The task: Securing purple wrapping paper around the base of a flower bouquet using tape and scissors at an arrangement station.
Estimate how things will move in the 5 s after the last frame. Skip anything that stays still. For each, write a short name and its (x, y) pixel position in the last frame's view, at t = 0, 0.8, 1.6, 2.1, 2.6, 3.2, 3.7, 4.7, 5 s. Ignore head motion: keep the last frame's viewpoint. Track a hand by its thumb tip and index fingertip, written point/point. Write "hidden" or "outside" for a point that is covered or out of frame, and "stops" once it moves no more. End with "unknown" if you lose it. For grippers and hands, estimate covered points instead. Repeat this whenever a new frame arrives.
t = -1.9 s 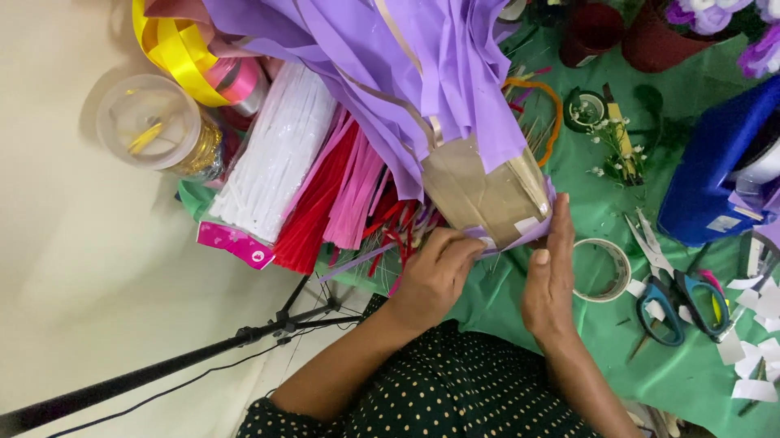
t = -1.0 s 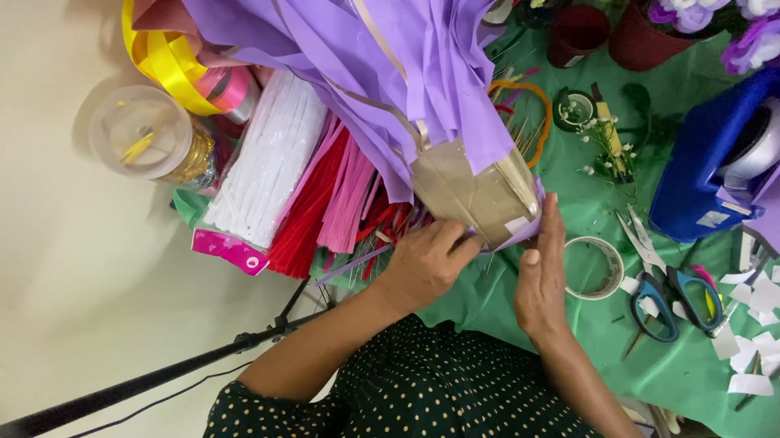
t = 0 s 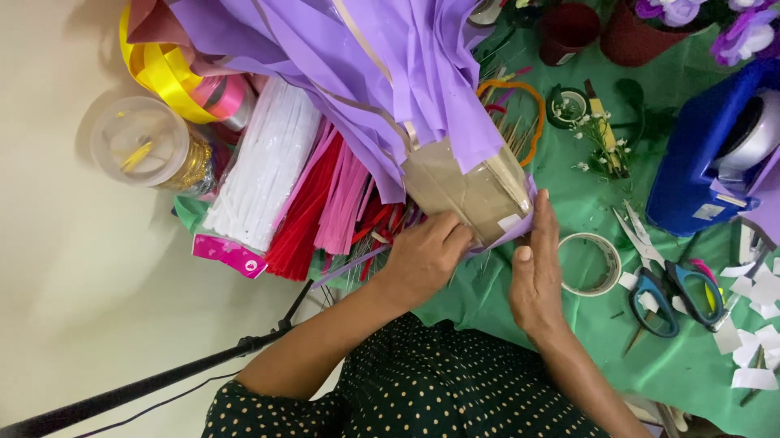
bouquet wrapped in purple paper: (395, 84) (397, 81) (397, 56) stops
small white tape backing piece: hidden (464, 234) (455, 291) (607, 290) (613, 274) outside outside outside hidden
left hand: (464, 223)/(461, 239) (464, 234)/(462, 240) (443, 293)/(441, 290) (604, 282)/(592, 285) (561, 279)/(571, 264) (543, 305)/(534, 296) (574, 316)/(582, 303) (528, 264)/(519, 264) (500, 221)/(499, 222)
right hand: (523, 248)/(542, 194) (523, 250)/(544, 194) (546, 253)/(560, 193) (618, 272)/(605, 249) (620, 265)/(614, 254) outside (752, 323)/(751, 302) unknown

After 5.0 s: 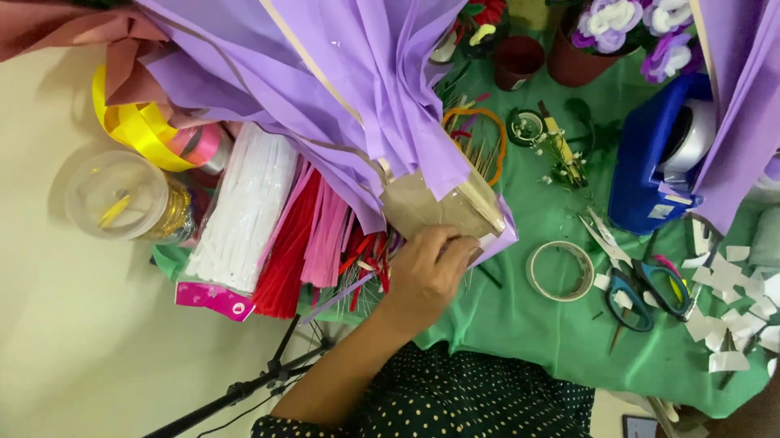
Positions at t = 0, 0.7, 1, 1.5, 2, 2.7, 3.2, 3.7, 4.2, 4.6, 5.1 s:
left hand: (473, 243)/(472, 243) (485, 233)/(478, 234) (488, 230)/(484, 241) (489, 232)/(485, 239) (493, 229)/(486, 239) (488, 237)/(491, 235) (483, 235)/(490, 238) (489, 240)/(491, 240) (495, 229)/(487, 235) (484, 224)/(485, 226) (484, 226)/(484, 230)
right hand: (732, 271)/(749, 242) (489, 243)/(509, 193) (495, 245)/(504, 198) (495, 241)/(503, 189) (495, 240)/(507, 187) stops

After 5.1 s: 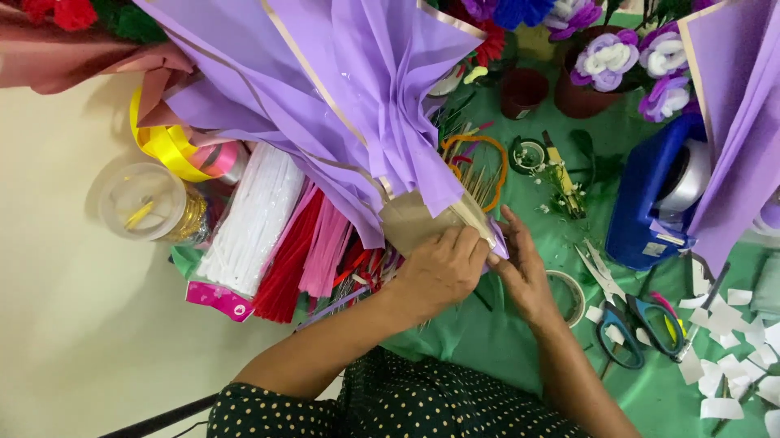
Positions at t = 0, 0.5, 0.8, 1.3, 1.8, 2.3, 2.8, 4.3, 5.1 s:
left hand: (472, 247)/(474, 251) (473, 245)/(472, 250) (475, 244)/(473, 249) (468, 256)/(470, 254) (468, 261)/(466, 262) (465, 259)/(461, 269) (445, 294)/(438, 292) (723, 343)/(710, 343) (458, 332)/(448, 309)
right hand: (491, 257)/(506, 207) (487, 258)/(506, 205) (490, 259)/(505, 207) (488, 262)/(507, 208) (491, 262)/(506, 209) (604, 189)/(581, 194) (571, 253)/(570, 285) outside/(763, 327) (513, 262)/(512, 250)

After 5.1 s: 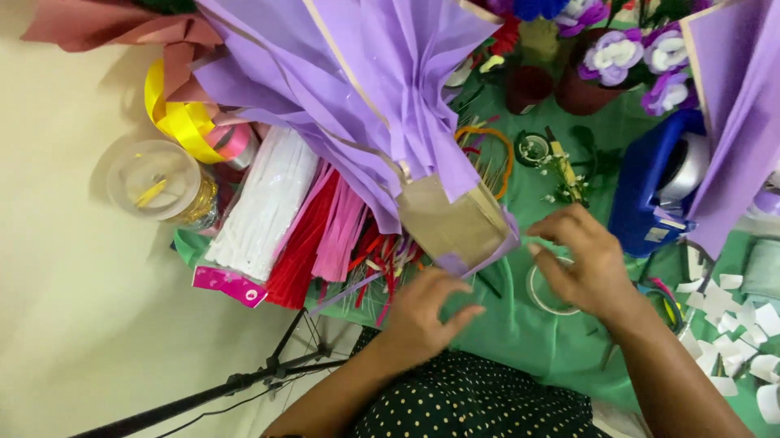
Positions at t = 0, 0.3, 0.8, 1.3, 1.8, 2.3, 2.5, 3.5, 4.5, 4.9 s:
bouquet wrapped in purple paper: (381, 112) (381, 121) (378, 121) (374, 118) (376, 117) (376, 118) (378, 117) (369, 109) (375, 93) (385, 83)
left hand: (482, 311)/(470, 290) (469, 282)/(451, 268) (455, 267)/(445, 273) (447, 263)/(433, 271) (446, 262)/(432, 270) (452, 266)/(406, 237) (453, 261)/(394, 222) (457, 269)/(412, 223) (452, 276)/(436, 264) (537, 254)/(531, 226)
right hand: (532, 244)/(532, 233) (508, 250)/(498, 249) (497, 238)/(499, 246) (490, 245)/(492, 210) (487, 246)/(504, 174) (479, 238)/(482, 179) (483, 239)/(489, 178) (512, 252)/(520, 198) (526, 236)/(528, 221) (524, 235)/(528, 217)

